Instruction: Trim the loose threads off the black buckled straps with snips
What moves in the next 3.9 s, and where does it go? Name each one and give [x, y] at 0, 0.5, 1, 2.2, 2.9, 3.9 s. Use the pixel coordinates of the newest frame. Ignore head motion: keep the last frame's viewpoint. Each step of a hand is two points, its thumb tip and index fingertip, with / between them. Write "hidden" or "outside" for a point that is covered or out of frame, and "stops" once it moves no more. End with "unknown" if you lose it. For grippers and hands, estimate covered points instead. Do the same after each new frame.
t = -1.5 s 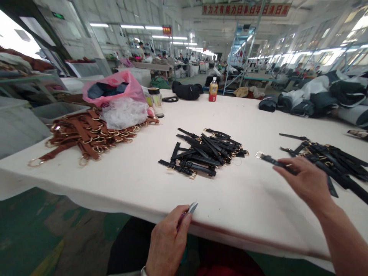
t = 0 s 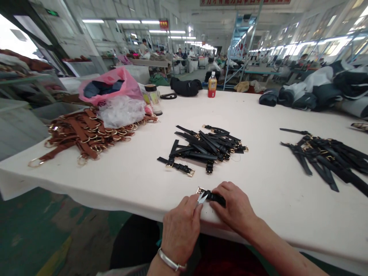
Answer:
metal thread snips: [201, 199] [203, 200] [202, 202] [203, 205] [195, 208] [201, 209]
black buckled strap: [216, 199] [217, 199] [217, 202] [213, 200] [213, 207] [214, 200]
left hand: [197, 204]/[200, 197] [200, 205]/[204, 201] [200, 206]/[203, 203] [204, 214]/[211, 210] [191, 212]/[196, 209] [198, 212]/[203, 205]
right hand: [216, 202]/[212, 197] [221, 204]/[217, 201] [224, 207]/[221, 202] [216, 198]/[217, 204] [215, 196]/[207, 189] [202, 195]/[207, 201]

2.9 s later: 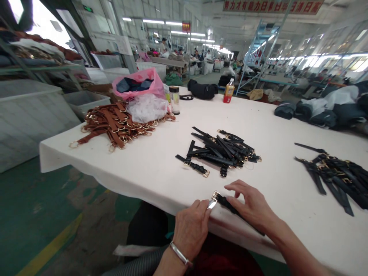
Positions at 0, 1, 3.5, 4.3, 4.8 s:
black buckled strap: [190, 150] [190, 150] [207, 180] stops
right hand: [231, 198]/[223, 190] [217, 195]/[222, 201] [219, 196]/[215, 199] [219, 193]/[218, 197] [219, 193]/[218, 200]

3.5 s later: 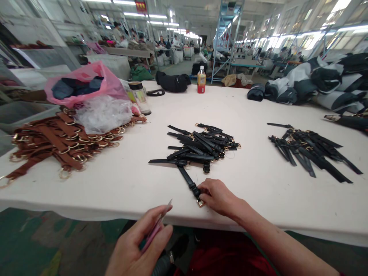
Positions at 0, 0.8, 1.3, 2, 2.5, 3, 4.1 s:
metal thread snips: hidden [196, 201] [196, 201] [191, 196] [190, 194] [191, 194] [172, 189]
black buckled strap: [190, 182] [189, 181] [189, 181] [189, 182] [188, 182] [189, 183] [273, 158]
right hand: [205, 196]/[201, 199] [204, 192]/[203, 197] [203, 193]/[204, 200] [197, 184]/[199, 190] stops

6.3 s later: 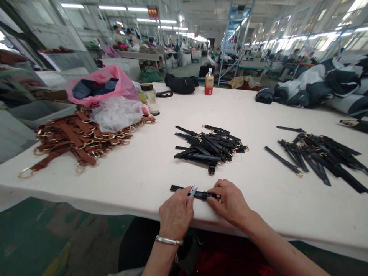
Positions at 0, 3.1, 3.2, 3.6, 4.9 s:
metal thread snips: [191, 193] [196, 201] [197, 200] [196, 201] [200, 205]
left hand: [190, 197]/[191, 188] [194, 206]/[197, 203] [195, 206]/[197, 203] [195, 206]/[198, 198] [197, 211]/[201, 210]
right hand: [212, 199]/[207, 198] [209, 202]/[210, 203] [210, 200]/[212, 203] [213, 196]/[214, 202] [210, 198]/[210, 203]

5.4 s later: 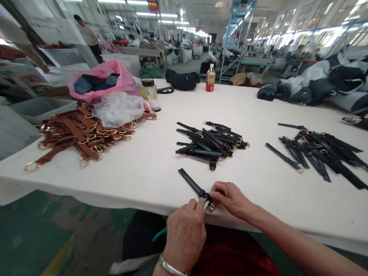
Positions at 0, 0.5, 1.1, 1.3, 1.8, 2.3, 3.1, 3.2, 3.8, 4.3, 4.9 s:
metal thread snips: [206, 204] [206, 206] [183, 191] [178, 184] [177, 185] [177, 187] [178, 186] [178, 186] [178, 186] [179, 186] [203, 198]
black buckled strap: [196, 189] [196, 188] [197, 189] [197, 189] [217, 187] [235, 196] hidden hidden hidden hidden hidden
black buckled strap: hidden hidden hidden hidden hidden hidden hidden [212, 156] [222, 190] [224, 190] [221, 191]
left hand: [198, 212]/[204, 204] [197, 217]/[205, 206] [183, 195]/[184, 187] [181, 185]/[182, 181] [180, 185]/[179, 182] [180, 187]/[180, 183] [179, 187]/[178, 182] [179, 187]/[178, 182] [179, 186]/[178, 180] [180, 188]/[179, 182] [200, 203]/[203, 194]
right hand: [212, 194]/[213, 200] [212, 195]/[212, 201] [306, 258]/[269, 236] [242, 212]/[225, 207] [219, 204]/[214, 202] [234, 171]/[231, 172] [234, 157]/[230, 147] [218, 160]/[212, 152] [246, 194]/[235, 192] [219, 189]/[215, 191] [215, 192]/[211, 191]

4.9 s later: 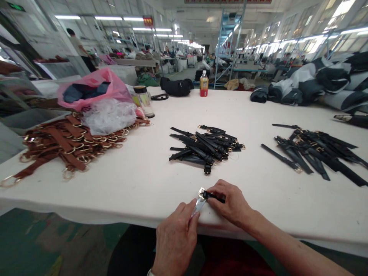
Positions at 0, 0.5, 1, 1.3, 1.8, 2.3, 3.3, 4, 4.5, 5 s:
metal thread snips: [198, 206] [199, 204] [200, 202] [201, 202] [201, 202] [195, 199] [199, 206] stops
black buckled strap: [216, 197] [211, 198] [210, 199] [210, 198] [209, 199] [216, 199] [215, 204] stops
left hand: [194, 212]/[198, 201] [196, 211]/[199, 199] [197, 207]/[202, 194] [198, 209]/[201, 197] [199, 205]/[203, 203] [196, 203]/[199, 195] [194, 211]/[200, 203] [194, 210]/[199, 208] [195, 209]/[200, 208] [195, 212]/[200, 201]
right hand: [211, 199]/[206, 198] [207, 193]/[208, 199] [206, 191]/[208, 196] [206, 192]/[207, 196] [205, 190]/[208, 196] [215, 200]/[217, 201] [215, 208]/[213, 204] [213, 207]/[213, 206] [217, 210]/[219, 205] [214, 205]/[210, 205]

